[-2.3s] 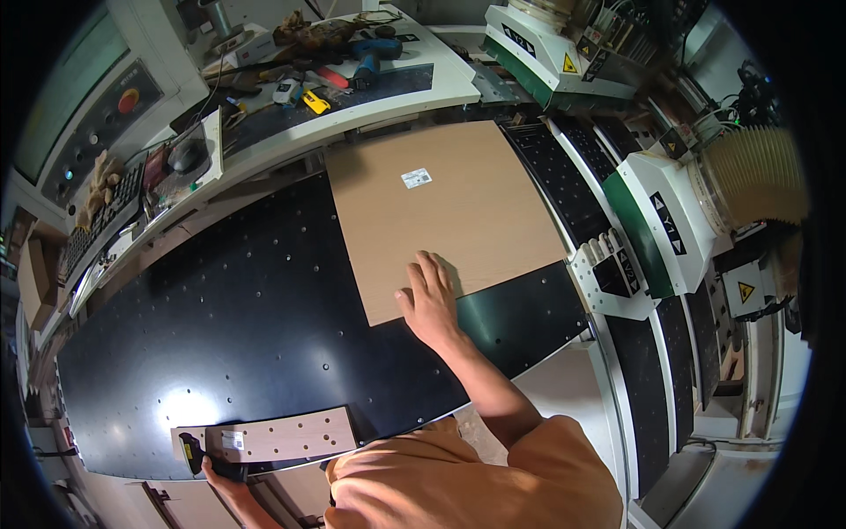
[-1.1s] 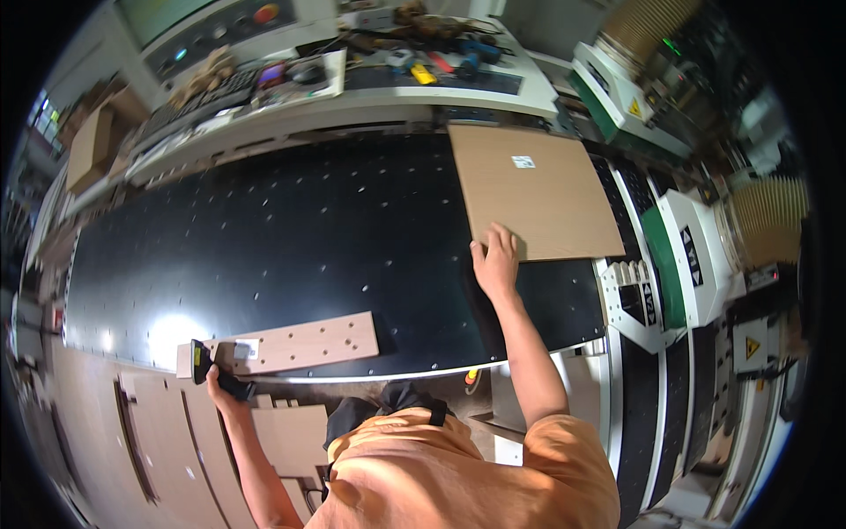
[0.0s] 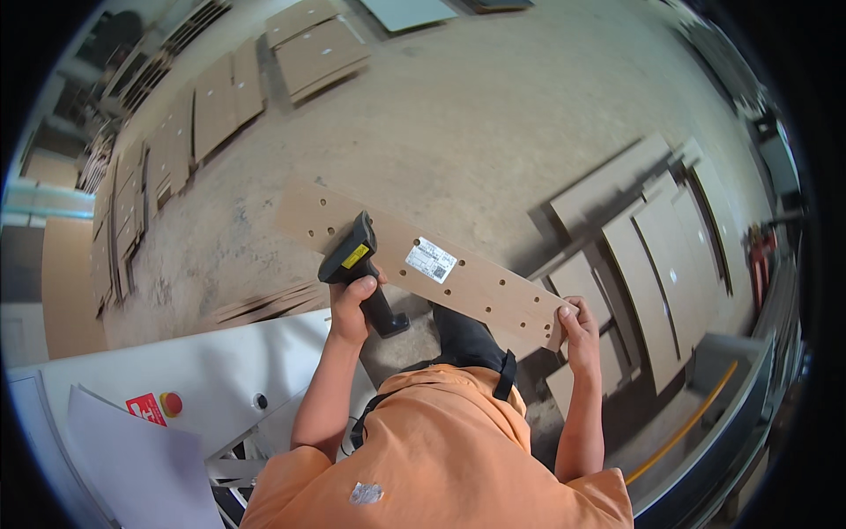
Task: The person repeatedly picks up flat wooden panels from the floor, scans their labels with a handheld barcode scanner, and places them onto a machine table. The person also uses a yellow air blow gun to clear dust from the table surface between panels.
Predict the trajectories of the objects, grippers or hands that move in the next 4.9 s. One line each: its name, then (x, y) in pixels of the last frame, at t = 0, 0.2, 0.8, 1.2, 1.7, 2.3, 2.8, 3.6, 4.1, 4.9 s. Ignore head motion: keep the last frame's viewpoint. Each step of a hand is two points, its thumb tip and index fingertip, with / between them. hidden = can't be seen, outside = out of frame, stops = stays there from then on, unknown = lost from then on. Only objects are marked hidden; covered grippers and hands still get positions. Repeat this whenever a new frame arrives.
black handheld barcode scanner: (360, 268) (271, 226) (159, 258) (137, 263) (112, 305) (91, 267) (80, 286) (72, 258) (82, 234) (77, 230)
narrow wooden strip with drilled holes: (426, 268) (219, 90) (81, 226) (74, 231) (63, 247) (51, 258) (67, 235) (69, 209) (86, 167) (86, 162)
left hand: (361, 285)/(365, 263) (284, 238)/(284, 220) (158, 255)/(164, 251) (136, 260)/(139, 259) (110, 302)/(115, 300) (90, 266)/(95, 265) (80, 284)/(82, 285) (72, 256)/(74, 258) (81, 232)/(83, 235) (77, 229)/(79, 232)
right hand: (556, 307)/(553, 309) (479, 215)/(478, 219) (234, 153)/(241, 153) (174, 172)/(179, 171) (117, 231)/(125, 229) (96, 253)/(103, 248) (103, 239)/(106, 241) (104, 214)/(106, 217) (116, 167)/(120, 169) (117, 220)/(121, 220)

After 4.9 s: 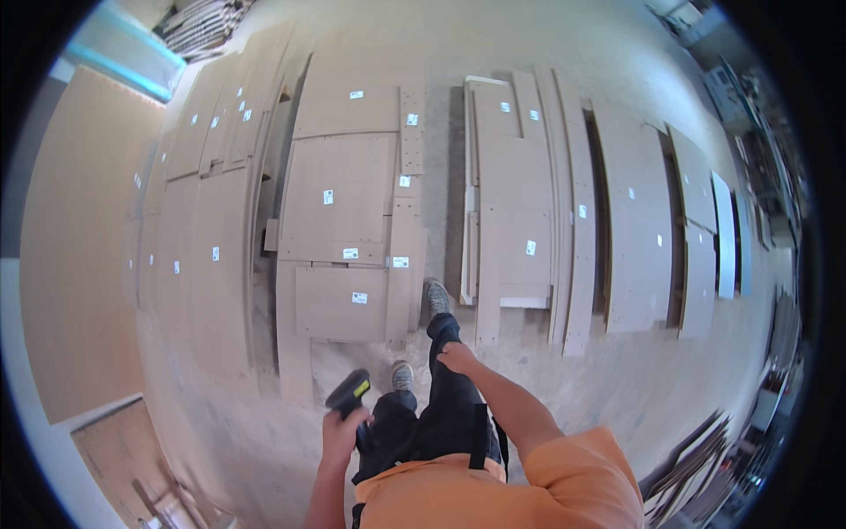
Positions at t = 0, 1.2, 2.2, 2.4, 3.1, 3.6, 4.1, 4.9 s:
black handheld barcode scanner: (352, 401) hidden (739, 495) (732, 481) (713, 487) (705, 465) (696, 462) (684, 485)
large rectangular wooden panel: hidden hidden (687, 489) (687, 489) (687, 489) (687, 489) (687, 489) (677, 503)
right hand: (439, 355)/(446, 355) (559, 519)/(557, 517) (631, 510)/(628, 510) (651, 510)/(648, 509) (649, 507)/(644, 508) (670, 521)/(668, 521) (680, 493)/(677, 494) (660, 512)/(656, 510)

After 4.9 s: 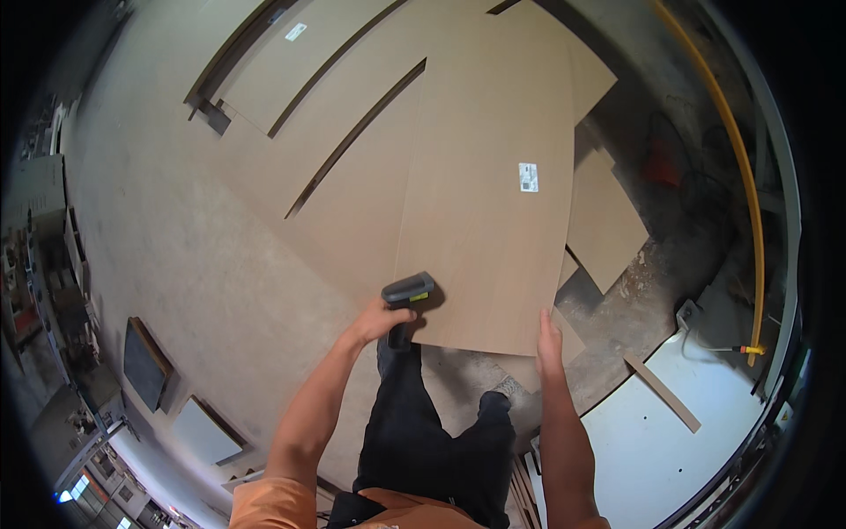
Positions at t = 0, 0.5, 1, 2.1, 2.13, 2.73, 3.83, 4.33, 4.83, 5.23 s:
black handheld barcode scanner: (406, 299) (571, 419) (729, 337) hidden hidden (786, 296) (749, 171) (736, 143) (721, 132) (724, 132)
large rectangular wooden panel: (486, 192) (679, 412) (759, 403) (779, 293) (779, 292) hidden hidden hidden hidden hidden
yellow air blow gun: (749, 349) (749, 349) (749, 349) (749, 349) (749, 349) (749, 349) (799, 317) hidden hidden (749, 321)
left hand: (417, 316)/(419, 297) (577, 419)/(576, 425) (737, 336)/(724, 332) unknown
right hand: (548, 314)/(537, 312) (656, 454)/(654, 443) (699, 487)/(710, 467) (747, 391)/(745, 380) (746, 392)/(745, 380) (758, 338)/(750, 323) (785, 327)/(777, 324) (794, 318)/(785, 322) (773, 369)/(764, 369) (758, 368)/(755, 369)

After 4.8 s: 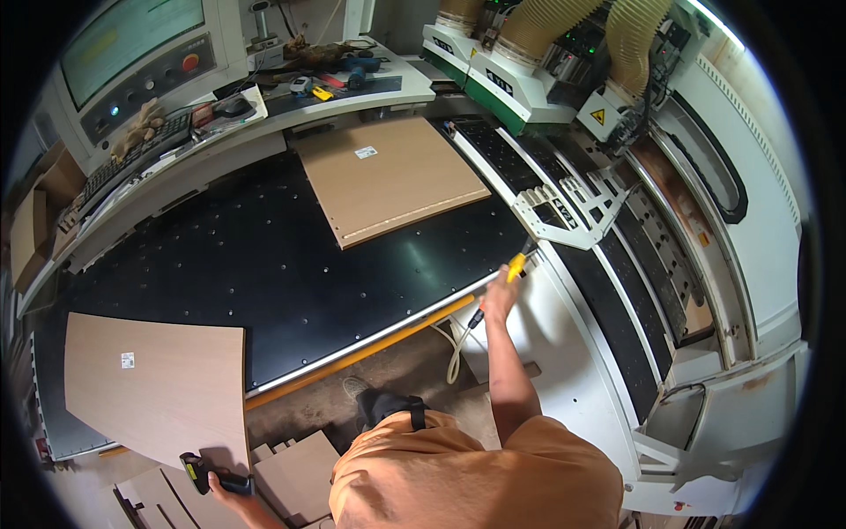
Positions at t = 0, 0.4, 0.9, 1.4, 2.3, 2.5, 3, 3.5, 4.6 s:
black handheld barcode scanner: (209, 476) (208, 480) (187, 446) (202, 419) (254, 440) (218, 459) (151, 445) (154, 436) (231, 481)
square wooden panel with a groove: (386, 177) (386, 177) (382, 185) (416, 257) (207, 332) (164, 352) (122, 359) (133, 351) (165, 387)
large rectangular wooden panel: (152, 390) (154, 378) (136, 351) (146, 333) (342, 272) (303, 287) (319, 251) (360, 182) (359, 178)
yellow air blow gun: (514, 268) (416, 345) stops
left hand: (206, 473)/(217, 472) (205, 479)/(216, 478) (185, 441)/(194, 441) (202, 413)/(213, 417) (262, 445)/(261, 423) (225, 460)/(224, 446) (147, 442)/(154, 438) (150, 434)/(160, 429) (228, 480)/(236, 478)
right hand: (505, 266)/(505, 272) (504, 273)/(506, 272) (410, 242)/(419, 238) (486, 311)/(468, 311) (309, 363)/(299, 353) (287, 432)/(276, 402) (302, 343)/(297, 295) (336, 241)/(341, 201) (362, 218)/(370, 191)

